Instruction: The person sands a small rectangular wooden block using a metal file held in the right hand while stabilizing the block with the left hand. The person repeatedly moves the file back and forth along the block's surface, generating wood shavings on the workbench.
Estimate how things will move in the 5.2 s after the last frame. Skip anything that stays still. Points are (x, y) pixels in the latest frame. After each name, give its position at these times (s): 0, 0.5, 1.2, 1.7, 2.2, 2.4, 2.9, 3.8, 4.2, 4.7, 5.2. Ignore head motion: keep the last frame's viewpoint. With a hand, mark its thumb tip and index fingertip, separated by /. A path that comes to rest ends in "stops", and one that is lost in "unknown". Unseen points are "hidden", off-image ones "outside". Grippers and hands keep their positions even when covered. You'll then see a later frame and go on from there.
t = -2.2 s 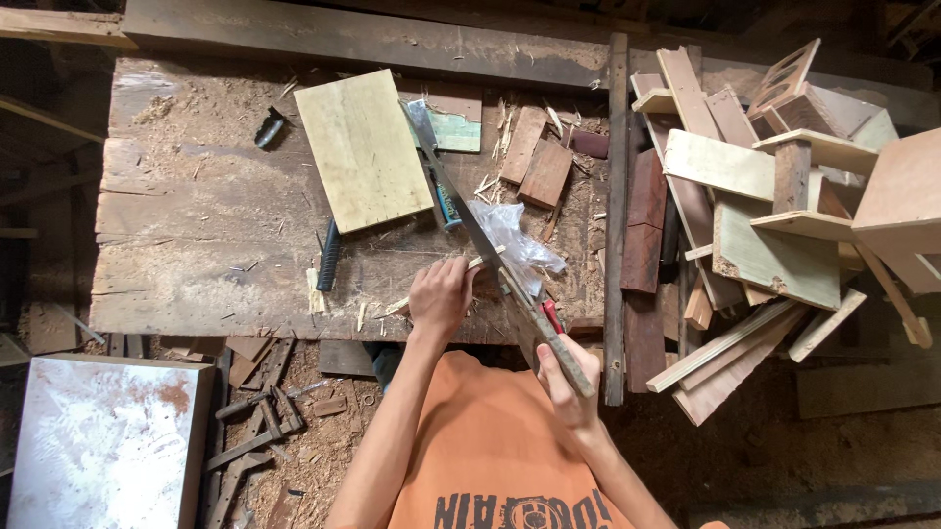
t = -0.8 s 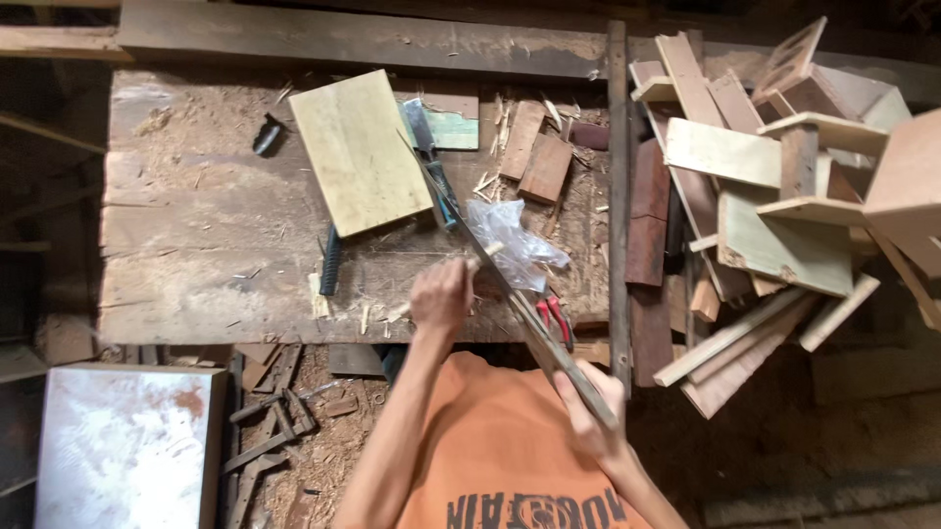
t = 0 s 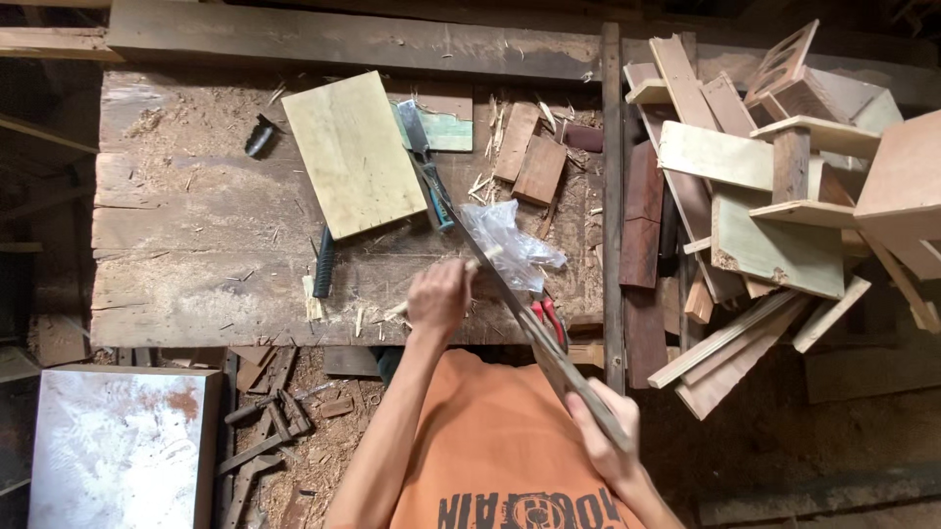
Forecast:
hand saw with wooden handle: (513, 300) (514, 298) (518, 304) (521, 312) (510, 298) (514, 299) (517, 315) (509, 301) (498, 301) (477, 272) (475, 273)
small thin rectangular wooden block: (444, 284) (447, 282) (434, 271) (443, 285) (442, 280) (449, 291) (438, 283) (432, 279) (423, 290) (431, 288) (430, 291)
left hand: (469, 266)/(459, 271) (472, 263)/(460, 264) (459, 253)/(448, 260) (468, 269)/(459, 274) (465, 263)/(455, 272) (476, 274)/(463, 282) (467, 270)/(455, 274) (460, 266)/(447, 270) (447, 269)/(440, 275) (456, 272)/(445, 274) (456, 272)/(445, 276)
right hand: (564, 382)/(566, 395) (576, 391)/(580, 412) (574, 390)/(580, 408) (577, 390)/(577, 404) (566, 386)/(565, 396) (570, 381)/(570, 397) (567, 391)/(573, 407) (564, 382)/(563, 400) (562, 390)/(560, 405) (525, 346)/(534, 363) (533, 349)/(540, 369)

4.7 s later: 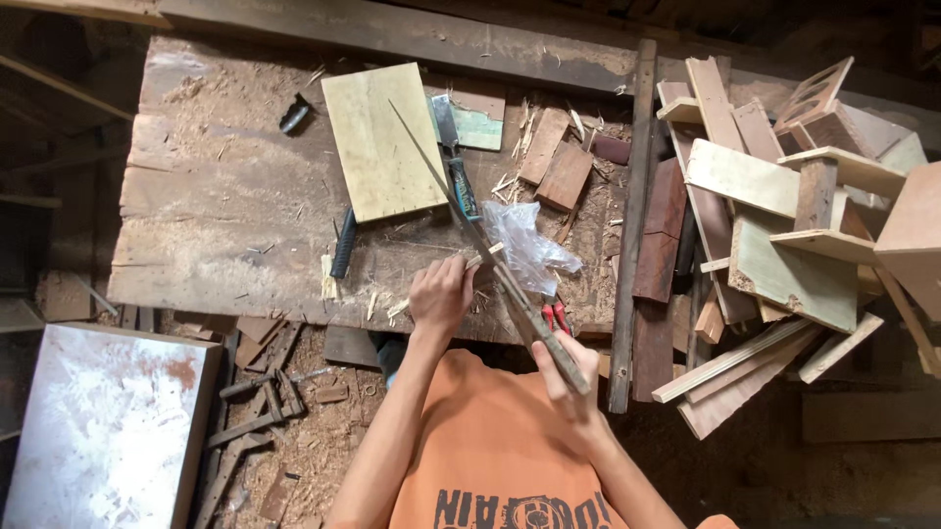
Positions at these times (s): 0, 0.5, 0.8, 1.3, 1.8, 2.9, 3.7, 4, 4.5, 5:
hand saw with wooden handle: (496, 267) (493, 268) (495, 269) (500, 265) (504, 280) (518, 308) (514, 306) (510, 294) (507, 299) (507, 291)
right hand: (537, 344)/(544, 362) (544, 348)/(550, 368) (545, 349)/(552, 372) (554, 329)/(556, 352) (548, 364)/(545, 384) (572, 400)/(574, 421) (566, 399)/(564, 414) (562, 394)/(565, 409) (565, 394)/(568, 417) (559, 390)/(558, 407)

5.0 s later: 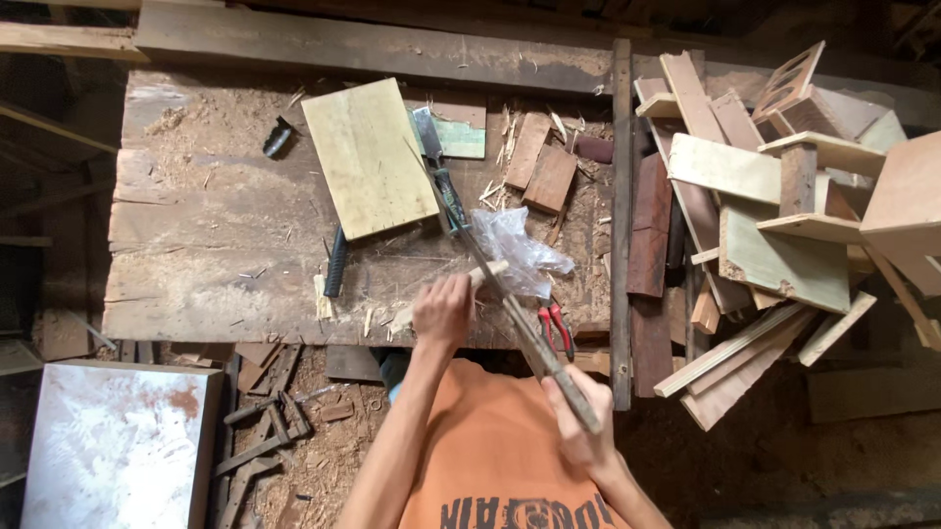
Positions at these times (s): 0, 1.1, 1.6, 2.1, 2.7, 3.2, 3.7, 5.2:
hand saw with wooden handle: (504, 295) (516, 315) (508, 297) (501, 288) (506, 301) (504, 295) (514, 312) (515, 304)
small thin rectangular wooden block: (448, 295) (439, 288) (452, 292) (445, 289) (442, 288) (450, 294) (436, 279) (452, 293)
right hand: (562, 391)/(561, 409) (566, 387)/(567, 409) (559, 381)/(559, 393) (564, 381)/(565, 398) (561, 391)/(565, 404) (558, 380)/(555, 385) (565, 394)/(568, 412) (573, 400)/(580, 418)

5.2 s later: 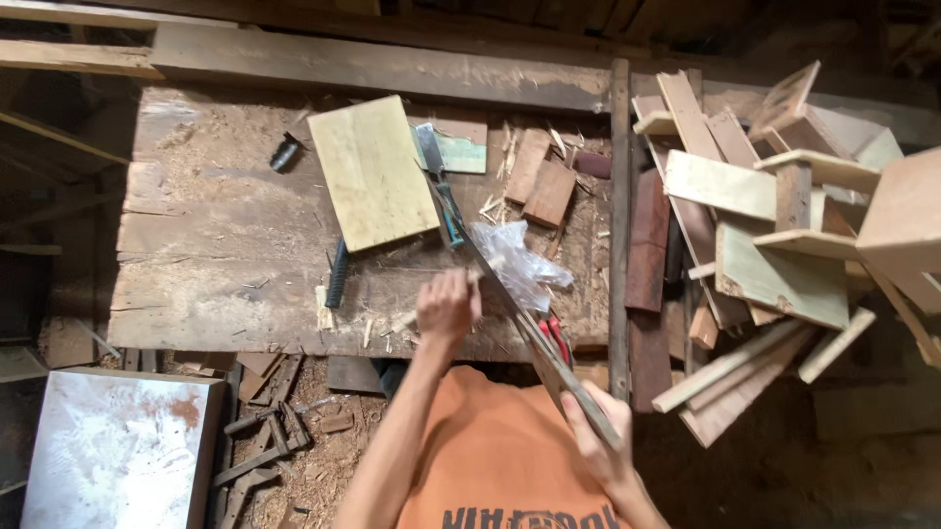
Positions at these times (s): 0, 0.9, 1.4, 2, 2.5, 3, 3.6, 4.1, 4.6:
hand saw with wooden handle: (513, 309) (510, 304) (512, 299) (517, 316) (512, 300) (511, 292) (522, 327) (520, 320) (518, 311)
left hand: (466, 272)/(458, 277) (480, 294)/(469, 296) (472, 280)/(461, 282) (470, 275)/(459, 275) (472, 281)/(462, 282) (477, 291)/(468, 289) (461, 274)/(450, 276) (468, 278)/(457, 275) (473, 282)/(461, 266)
right hand: (571, 405)/(577, 423) (565, 394)/(566, 408) (568, 391)/(569, 404) (567, 395)/(569, 417) (567, 390)/(567, 404) (564, 383)/(566, 402) (575, 411)/(577, 428) (573, 402)/(579, 423) (575, 399)/(574, 409)

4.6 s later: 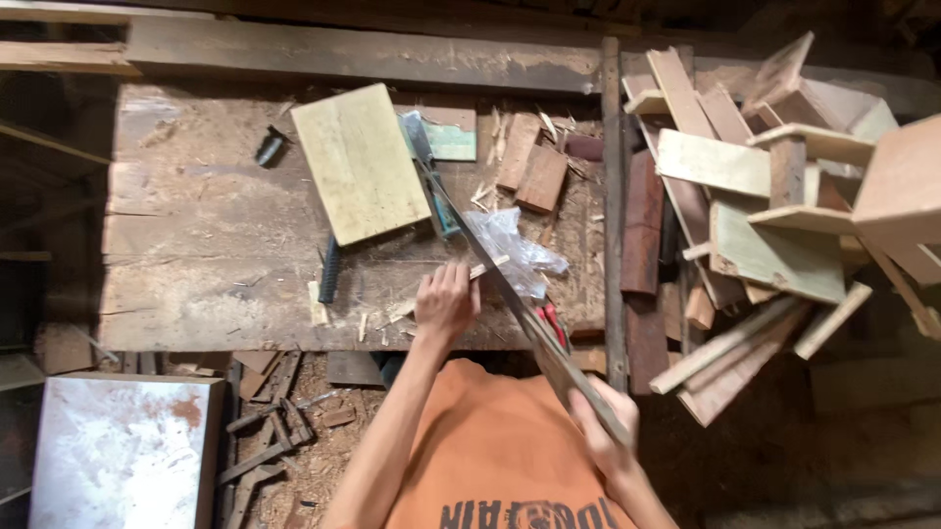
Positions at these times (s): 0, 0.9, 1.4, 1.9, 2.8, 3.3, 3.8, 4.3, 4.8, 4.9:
hand saw with wooden handle: (516, 304) (510, 293) (517, 316) (507, 293) (501, 293) (502, 296) (511, 304) (519, 312) (516, 305) (512, 305)
left hand: (471, 277)/(459, 261) (471, 272)/(460, 272) (464, 272)/(453, 272) (468, 281)/(460, 284) (469, 272)/(453, 269) (470, 275)/(461, 278) (467, 266)/(455, 263) (466, 268)/(454, 270) stops
right hand: (575, 391)/(573, 402) (570, 388)/(565, 401) (583, 414)/(592, 433) (564, 383)/(571, 398) (555, 379)/(557, 393) (567, 393)/(574, 408) (573, 398)/(575, 409) (582, 395)/(586, 412) (578, 399)/(581, 418) (573, 398)/(584, 417)

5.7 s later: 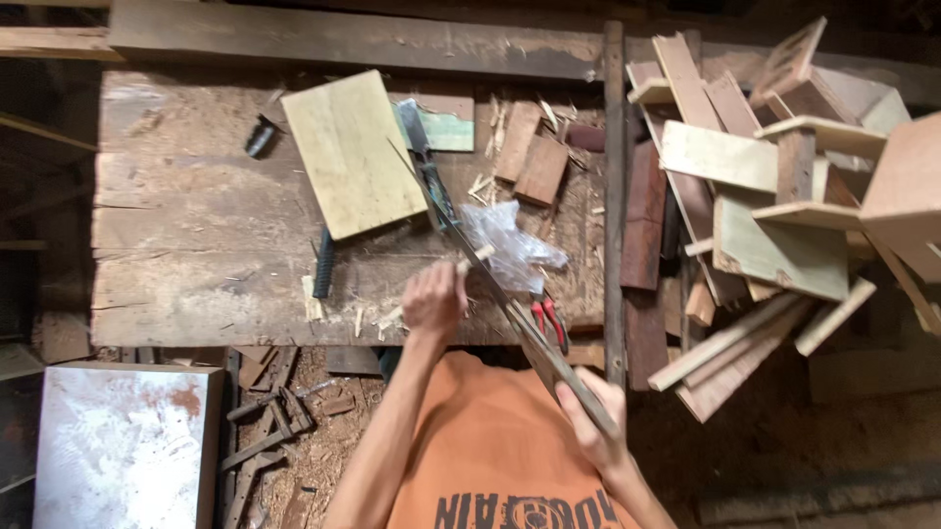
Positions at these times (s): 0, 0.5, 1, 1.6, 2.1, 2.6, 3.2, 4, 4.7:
hand saw with wooden handle: (500, 297) (491, 284) (511, 300) (506, 299) (500, 296) (504, 298) (513, 311) (514, 306) (495, 276)
left hand: (458, 264)/(449, 269) (457, 262)/(445, 265) (463, 287)/(461, 285) (465, 273)/(455, 272) (456, 260)/(446, 265) (466, 266)/(454, 267) (454, 267)/(445, 265) (453, 257)/(442, 262) (461, 268)/(452, 278)
right hand: (567, 390)/(575, 408) (559, 383)/(565, 395) (563, 384)/(562, 393) (560, 386)/(560, 403) (566, 392)/(571, 407) (568, 394)/(574, 405) (578, 395)/(582, 413) (569, 388)/(575, 404) (555, 371)/(562, 387)

